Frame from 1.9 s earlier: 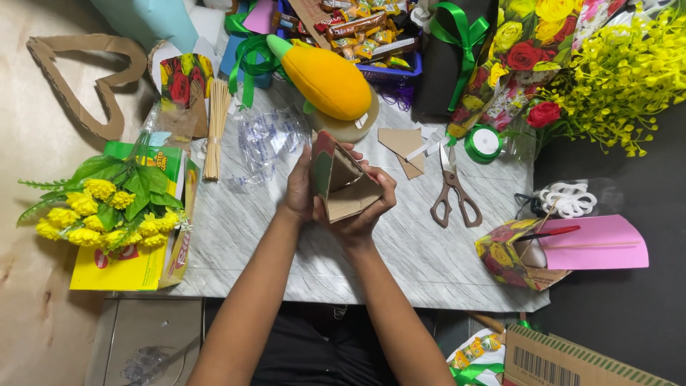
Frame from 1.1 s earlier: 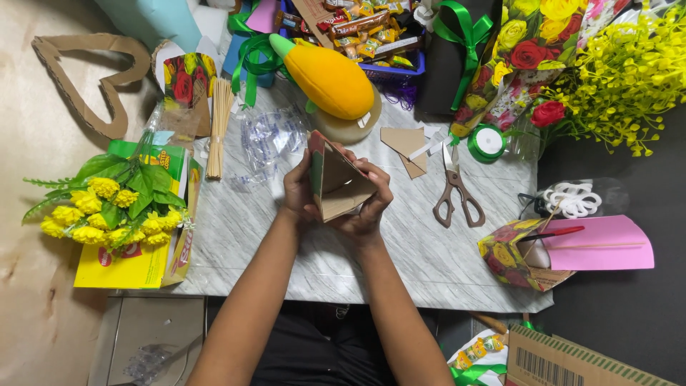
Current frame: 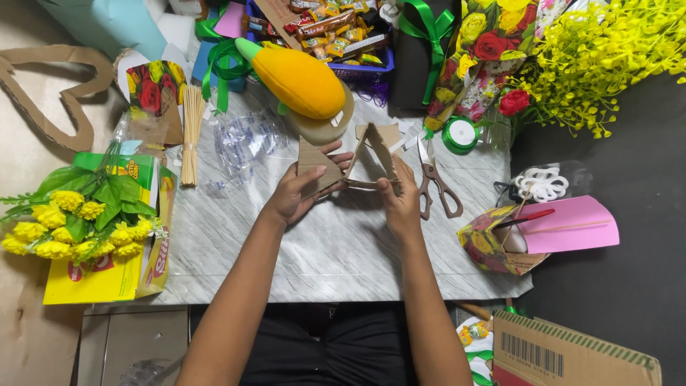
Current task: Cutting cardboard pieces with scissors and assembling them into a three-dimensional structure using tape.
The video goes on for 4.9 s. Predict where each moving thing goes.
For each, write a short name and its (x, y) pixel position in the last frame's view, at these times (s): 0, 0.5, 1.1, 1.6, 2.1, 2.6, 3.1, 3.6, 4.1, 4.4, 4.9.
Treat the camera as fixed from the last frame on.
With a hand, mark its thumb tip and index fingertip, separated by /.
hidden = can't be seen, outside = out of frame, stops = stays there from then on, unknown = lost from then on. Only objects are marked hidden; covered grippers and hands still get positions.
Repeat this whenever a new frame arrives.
triangular folded cardboard frame: (373, 159) (372, 154) (371, 156) (367, 172) (369, 160) (371, 165) (368, 161) stops
flat cardboard triangle: (316, 167) (316, 163) (311, 163) (370, 143) (378, 154) (380, 143) (387, 153) (420, 149) (409, 158) (401, 156) (410, 155)
left hand: (326, 168)/(340, 143) (315, 148)/(332, 146) (312, 139)/(319, 140) (351, 148)/(359, 118) (358, 153)/(372, 128) (363, 150)/(371, 123) (379, 175)/(386, 131) (370, 187)/(345, 125) (365, 188)/(356, 138) (367, 187)/(351, 138) (404, 195)/(344, 145)
right hand: (382, 178)/(386, 156) (370, 174)/(389, 146) (342, 200)/(357, 180) (385, 166)/(395, 151) (367, 183)/(380, 119) (362, 180)/(399, 112) (376, 174)/(385, 116) (409, 153)/(433, 122) (397, 166)/(418, 138) (386, 165)/(416, 127) (402, 158)/(423, 122)

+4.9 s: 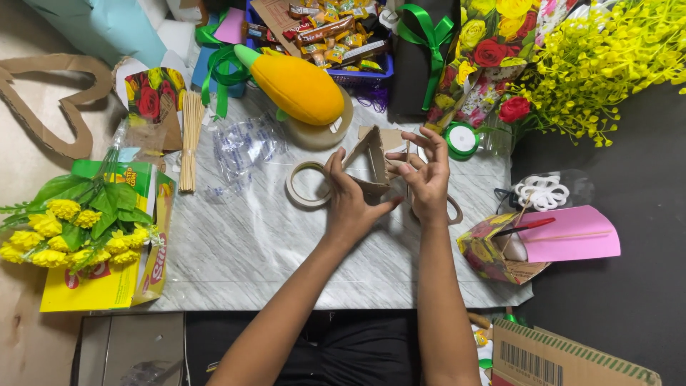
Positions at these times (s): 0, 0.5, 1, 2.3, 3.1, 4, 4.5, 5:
triangular folded cardboard frame: (367, 163) (371, 164) (373, 165) (304, 155) (275, 158) (261, 148) (262, 146) (292, 155)
flat cardboard triangle: (409, 162) (411, 162) (425, 158) (376, 179) (377, 168) (364, 194) stops
white tape roll: (310, 183) (310, 183) (310, 183) (310, 183) (310, 183) (305, 183) (370, 152) (393, 139)
left hand: (403, 202)/(343, 152) (391, 193)/(341, 148) (368, 194)/(362, 142) (314, 186)/(280, 122) (288, 186)/(239, 125) (279, 176)/(221, 118) (279, 174)/(217, 117) (304, 184)/(255, 123)
right hand: (401, 165)/(422, 129) (404, 171)/(424, 134) (411, 163)/(442, 134) (357, 192)/(381, 149) (390, 165)/(380, 151) (291, 214)/(313, 150) (352, 174)/(390, 124) (376, 154)/(410, 114)

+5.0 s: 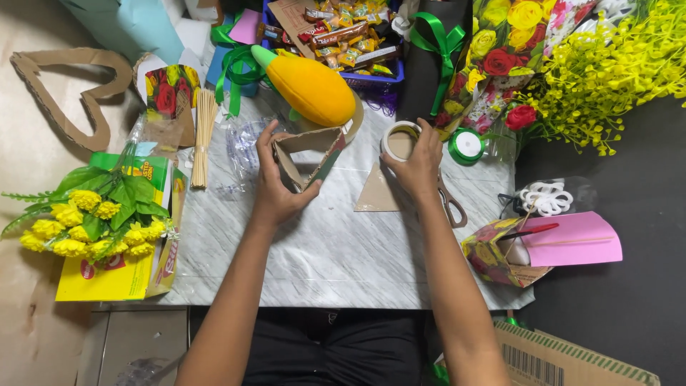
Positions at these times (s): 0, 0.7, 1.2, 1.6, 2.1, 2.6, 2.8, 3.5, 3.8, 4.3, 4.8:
triangular folded cardboard frame: (308, 154) (322, 163) (331, 167) stops
flat cardboard triangle: (376, 193) (376, 193) (376, 192) (377, 191) (373, 190) (372, 185) (373, 183) (382, 186) (383, 190) (410, 194) (421, 185)
left hand: (318, 183)/(273, 122) (332, 192)/(294, 128) (345, 194)/(309, 136) (344, 198)/(315, 141) stops
right hand: (385, 157)/(420, 118) (372, 157)/(410, 120) (359, 208)/(399, 178) (358, 208)/(399, 176) (359, 208)/(385, 183) (368, 203)/(389, 177) (371, 199)/(396, 174) (376, 201)/(416, 178) (372, 208)/(426, 182) (436, 210)/(423, 163) (448, 191)/(423, 149)

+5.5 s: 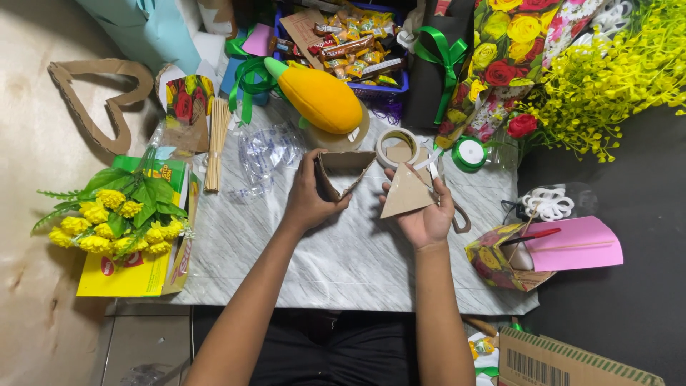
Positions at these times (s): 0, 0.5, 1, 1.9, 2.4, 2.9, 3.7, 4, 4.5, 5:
triangular folded cardboard frame: (343, 173) (343, 173) (344, 172) (342, 174) (334, 176) stops
flat cardboard triangle: (405, 194) (405, 200) (413, 189) (416, 177) (359, 170) (343, 171) (340, 171) (338, 173) (345, 164) (337, 170)
right hand: (438, 181)/(406, 165) (442, 180)/(393, 169) (466, 179)/(401, 159) (442, 167)/(413, 144) (349, 201)/(347, 128) (345, 199)/(322, 133) (340, 202)/(328, 139) (338, 205)/(326, 144) (341, 195)/(332, 133) (336, 201)/(328, 137)

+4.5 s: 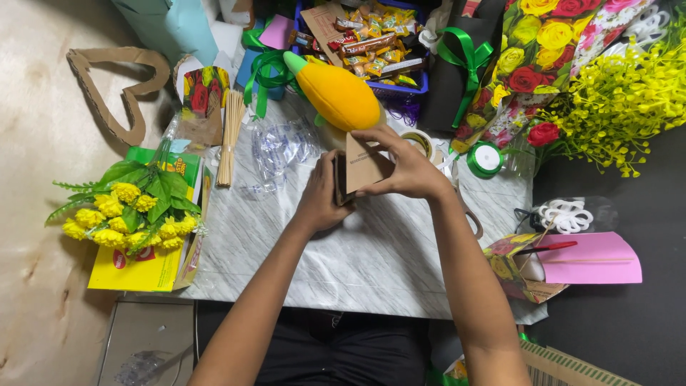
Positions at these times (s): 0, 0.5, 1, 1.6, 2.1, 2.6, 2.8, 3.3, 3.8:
flat cardboard triangle: (363, 166) (355, 172) (353, 174) (353, 177) (352, 176) (408, 161) (433, 180) (415, 181) (387, 197)
left hand: (353, 207)/(342, 151) (354, 207)/(339, 151) (355, 206)/(338, 151) (354, 206)/(340, 151) (353, 205)/(338, 151) (352, 205)/(339, 146) (350, 203)/(338, 146) (346, 199)/(322, 142) (338, 199)/(324, 149)
right hand: (358, 197)/(351, 133) (352, 203)/(348, 137) (351, 205)/(345, 144) (351, 207)/(346, 147) (355, 204)/(347, 146) (412, 184)/(415, 115) (463, 194)/(431, 142) (427, 184)/(410, 158) (386, 197)/(399, 173)

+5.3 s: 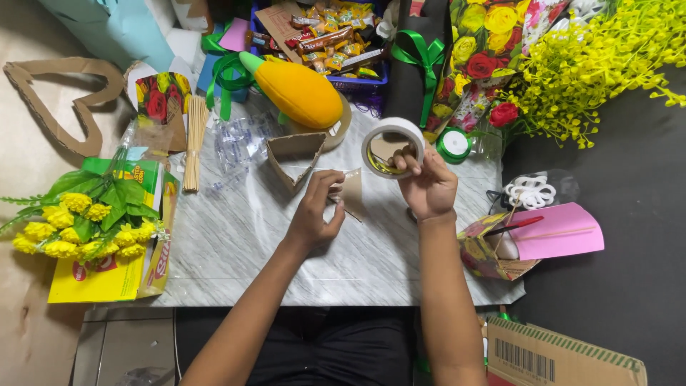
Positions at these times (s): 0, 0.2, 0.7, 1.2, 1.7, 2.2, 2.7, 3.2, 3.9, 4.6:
flat cardboard triangle: (352, 194) (351, 209) stops
white tape roll: (392, 148) (388, 164) (362, 171) (356, 173) (350, 174) (367, 179) (366, 187) (358, 193) (355, 183) (349, 180)
left hand: (342, 202)/(345, 177) (353, 186)/(344, 150) (365, 186)/(364, 163) (365, 193)/(366, 169) (366, 199)/(363, 170) (360, 159)/(359, 143) (370, 163)/(376, 144) (374, 182)/(373, 168) stops
right hand: (428, 152)/(413, 146) (424, 165)/(406, 157) (381, 168)/(389, 149) (372, 166)/(379, 155) (377, 160)/(374, 161) (382, 155)/(380, 162) (392, 153)/(387, 163) (391, 159)/(385, 163) (384, 172)/(388, 164) (394, 170)/(394, 166)

